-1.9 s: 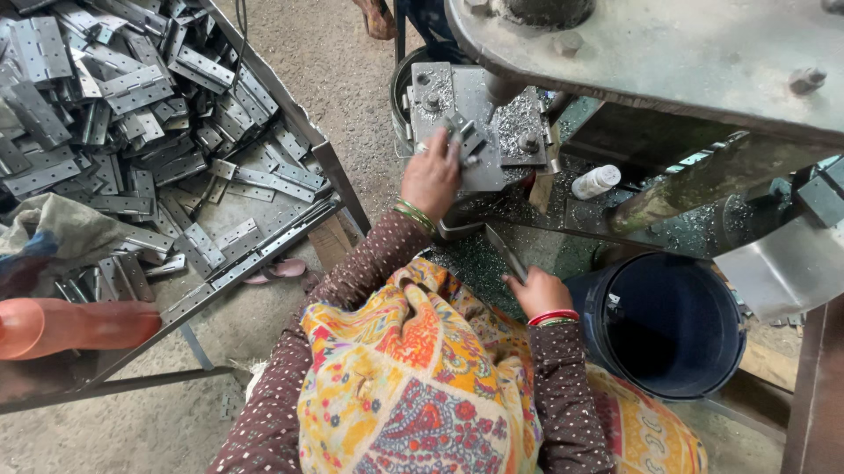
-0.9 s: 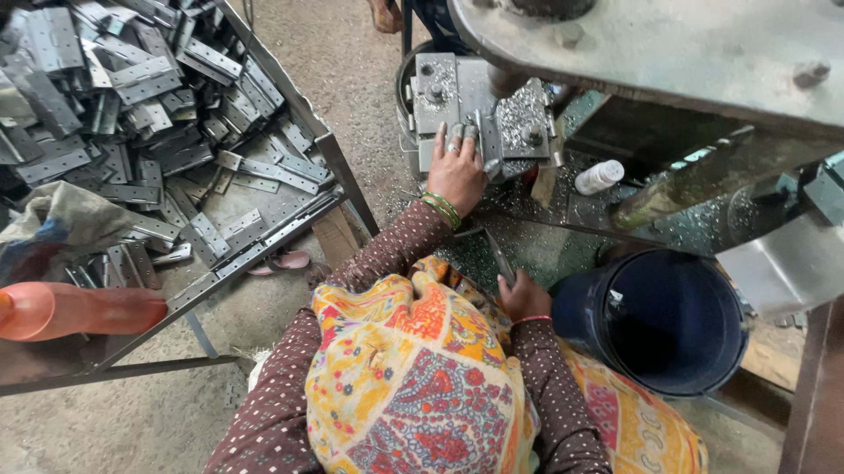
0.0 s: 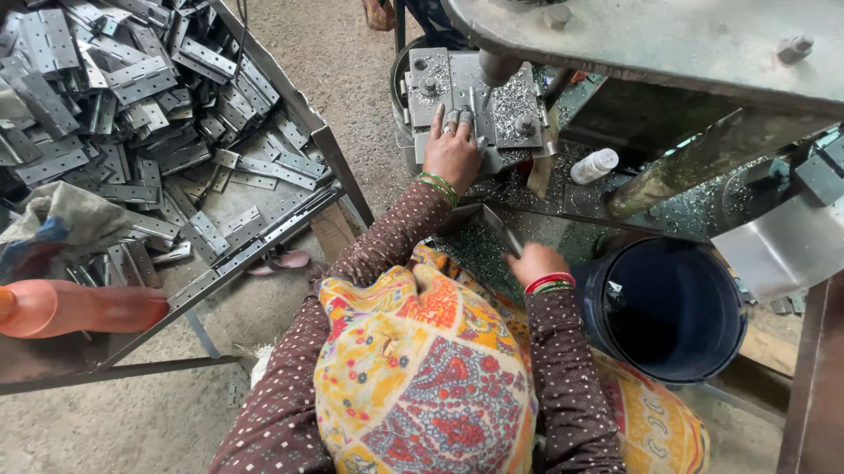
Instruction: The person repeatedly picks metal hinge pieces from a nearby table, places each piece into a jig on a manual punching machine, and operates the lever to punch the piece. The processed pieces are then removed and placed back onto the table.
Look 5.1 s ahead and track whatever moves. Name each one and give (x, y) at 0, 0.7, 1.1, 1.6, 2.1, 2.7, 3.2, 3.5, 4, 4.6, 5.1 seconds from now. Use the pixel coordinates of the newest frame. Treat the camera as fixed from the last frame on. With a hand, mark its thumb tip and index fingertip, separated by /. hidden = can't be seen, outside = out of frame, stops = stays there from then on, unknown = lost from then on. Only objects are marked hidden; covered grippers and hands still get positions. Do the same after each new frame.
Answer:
steel hinge with holes: (472, 116) (470, 97) (472, 100) (474, 81) (469, 91) stops
steel hinge with holes: (239, 259) (239, 259) (239, 259) (239, 259) (239, 259) (239, 259) (230, 255) (250, 203) (479, 164) (482, 140) (483, 132)
steel machine lever handle: (505, 233) (505, 232) (500, 251) (504, 247) (502, 254) (521, 254) (522, 258) (520, 261) (515, 255) (512, 260) (516, 249)
left hand: (473, 148)/(466, 142) (466, 133)/(465, 130) (468, 147)/(463, 140) (473, 128)/(466, 125) (479, 136)/(468, 126) (296, 209)/(294, 194) (213, 266)/(208, 255) (247, 211)/(238, 199) (481, 192)/(485, 165) (483, 176)/(472, 151) (484, 162)/(475, 151)
right hand: (506, 261)/(526, 265) (507, 259)/(524, 263) (499, 266)/(516, 270) (498, 269)/(517, 272) (501, 272)/(517, 278) (512, 274)/(538, 284) (513, 279)/(538, 291) (509, 277)/(533, 289) (510, 276)/(536, 282) (508, 280)/(525, 287) (520, 278)/(540, 283)

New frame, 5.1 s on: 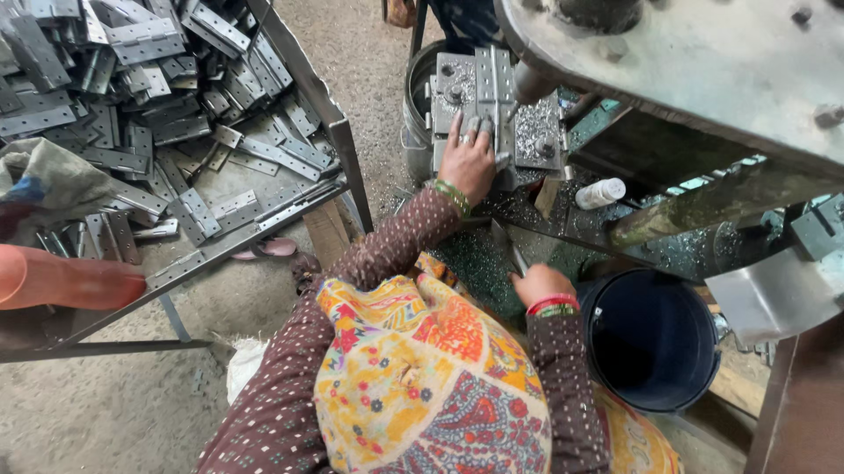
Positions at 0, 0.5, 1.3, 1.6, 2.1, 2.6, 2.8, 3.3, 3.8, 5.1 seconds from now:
steel hinge with holes: (496, 129) (495, 120) (491, 114) (502, 100) (502, 173) (490, 132) (479, 125) (498, 140) (502, 137) (506, 102)
steel machine lever handle: (512, 250) (501, 262) (504, 254) (502, 269) (509, 252) stops
left hand: (494, 160)/(486, 148) (489, 164)/(486, 144) (480, 152)/(482, 151) (489, 135)/(486, 138) (495, 204)/(492, 190) (495, 167)/(495, 150) (482, 160)/(474, 125) (499, 178)/(492, 156) (489, 181)/(486, 159) (494, 149)/(487, 145)
right hand: (512, 279)/(530, 286) (495, 276)/(511, 283) (501, 280)/(521, 290) (497, 282)/(512, 288) (504, 273)/(528, 285) (503, 274)/(526, 286) (504, 273)/(527, 287) (501, 274)/(526, 287) (497, 277)/(510, 283) (498, 277)/(513, 283)

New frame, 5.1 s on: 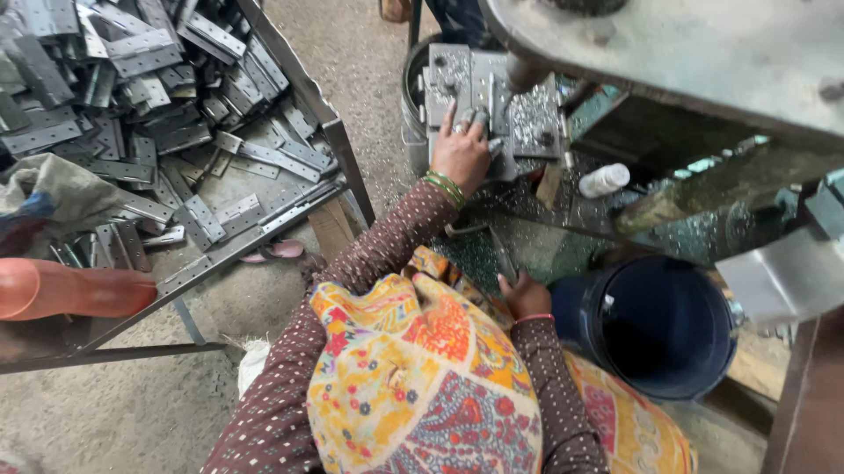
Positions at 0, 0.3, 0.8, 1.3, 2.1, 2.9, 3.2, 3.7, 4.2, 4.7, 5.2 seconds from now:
steel hinge with holes: (199, 221) (199, 221) (199, 221) (164, 223) (178, 226) (475, 170) (495, 177) (494, 162) (498, 140) (493, 134) (492, 130)
steel machine lever handle: (502, 257) (506, 250) (501, 279) (519, 259) (521, 261) (510, 257) (514, 260) (511, 260) (507, 259) (506, 254) (511, 247)
left hand: (482, 150)/(475, 147) (476, 152)/(476, 148) (469, 172)/(469, 160) (219, 219)/(192, 207) (207, 230)/(201, 216) (476, 199)/(481, 186) (500, 207)/(502, 181) (489, 186)/(488, 161) (488, 173)/(482, 159) (486, 177)/(479, 169) (482, 166)/(481, 161)
right hand: (495, 278)/(512, 283) (507, 279)/(526, 286) (497, 285)/(511, 286) (509, 283)/(534, 295) (512, 288)/(539, 304) (507, 280)/(527, 288) (509, 279)/(529, 289) (509, 281)/(529, 287) (504, 280)/(520, 285) (505, 276)/(523, 281) (512, 276)/(527, 285)

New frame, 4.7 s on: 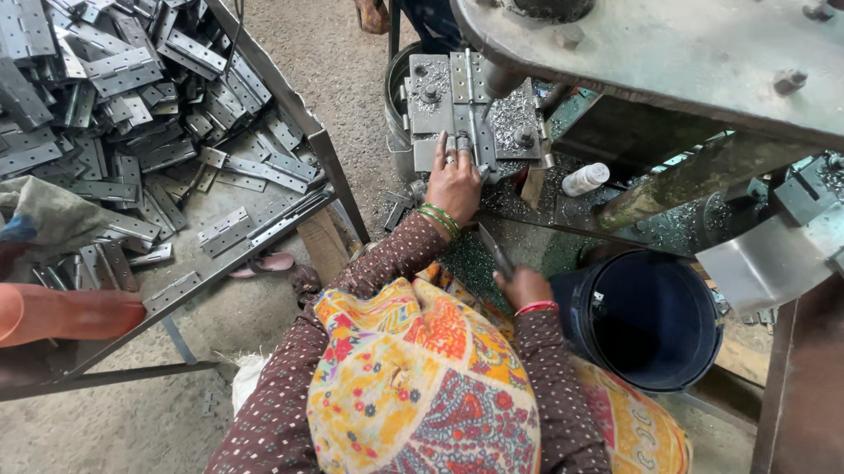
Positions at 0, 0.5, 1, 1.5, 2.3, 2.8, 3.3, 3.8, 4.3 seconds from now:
steel hinge with holes: (473, 133) (473, 130) (470, 122) (469, 107) (475, 104) (489, 171) (464, 138) (477, 141) (475, 126)
left hand: (472, 176)/(465, 169) (467, 166)/(466, 161) (469, 165)/(463, 156) (471, 155)/(463, 148) (472, 151)/(471, 138) (486, 184)/(486, 177) (460, 165)/(443, 133) (475, 175)/(466, 153) (468, 163)/(463, 154)

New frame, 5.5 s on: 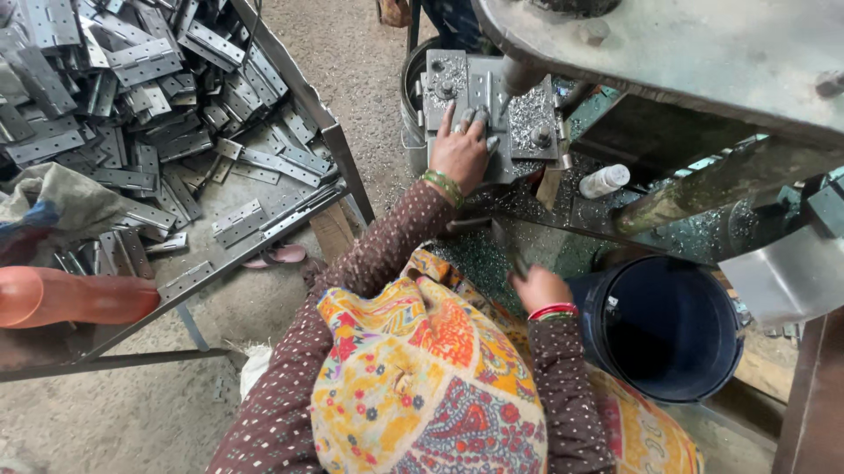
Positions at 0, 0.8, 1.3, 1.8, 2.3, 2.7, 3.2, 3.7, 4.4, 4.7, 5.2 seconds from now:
steel hinge with holes: (239, 221) (239, 221) (237, 218) (242, 218) (240, 217) (224, 232) (469, 163) (495, 141) (493, 128) (496, 125) (494, 107)
steel machine lever handle: (510, 249) (522, 256) (523, 257) (526, 256) (526, 256) (519, 264) (511, 254) (518, 246) (516, 248) (510, 263) (511, 259)
left hand: (484, 143)/(484, 133) (315, 188)/(309, 166) (228, 215)/(222, 212) (222, 224)/(212, 213) (228, 202)/(217, 186) (221, 234)/(225, 216) (472, 195)/(474, 179) (489, 175)/(487, 158) (486, 161)/(488, 148) (487, 167)/(486, 154) (487, 146)/(487, 132)
right hand: (509, 274)/(526, 280) (512, 277)/(536, 290) (513, 276)/(539, 291) (515, 276)/(540, 292) (514, 277)/(540, 293) (509, 279)/(531, 289) (508, 275)/(529, 283) (520, 275)/(540, 279) (519, 279)/(537, 286) (504, 285)/(518, 290) (506, 277)/(524, 288)

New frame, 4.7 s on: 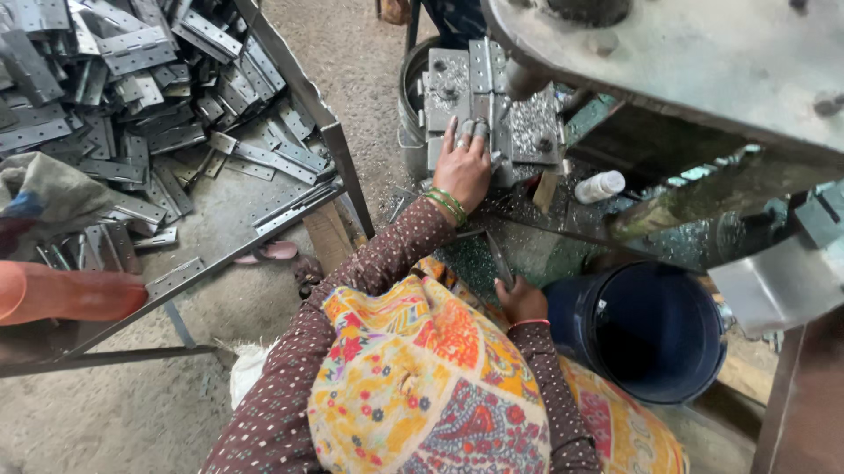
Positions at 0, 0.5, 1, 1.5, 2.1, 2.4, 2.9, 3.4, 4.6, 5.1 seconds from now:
steel hinge with holes: (491, 122) (488, 103) (486, 100) (491, 92) (490, 104) (511, 184) (473, 124) (479, 130) (488, 153) (489, 129)
steel machine lever handle: (501, 262) (502, 258) (503, 246) (509, 243) (506, 249) (511, 245) (505, 247) stops
left hand: (480, 165)/(479, 151) (481, 143)/(480, 129) (477, 142)/(476, 134) (484, 136)/(480, 128) (479, 154)/(482, 145) (493, 206)/(499, 190) (486, 162)/(483, 140) (492, 181)/(482, 162) (477, 194)/(479, 153) (487, 168)/(475, 137)
right hand: (494, 283)/(508, 289) (497, 276)/(514, 287) (501, 271)/(519, 280) (510, 273)/(528, 278) (504, 275)/(525, 284) stops

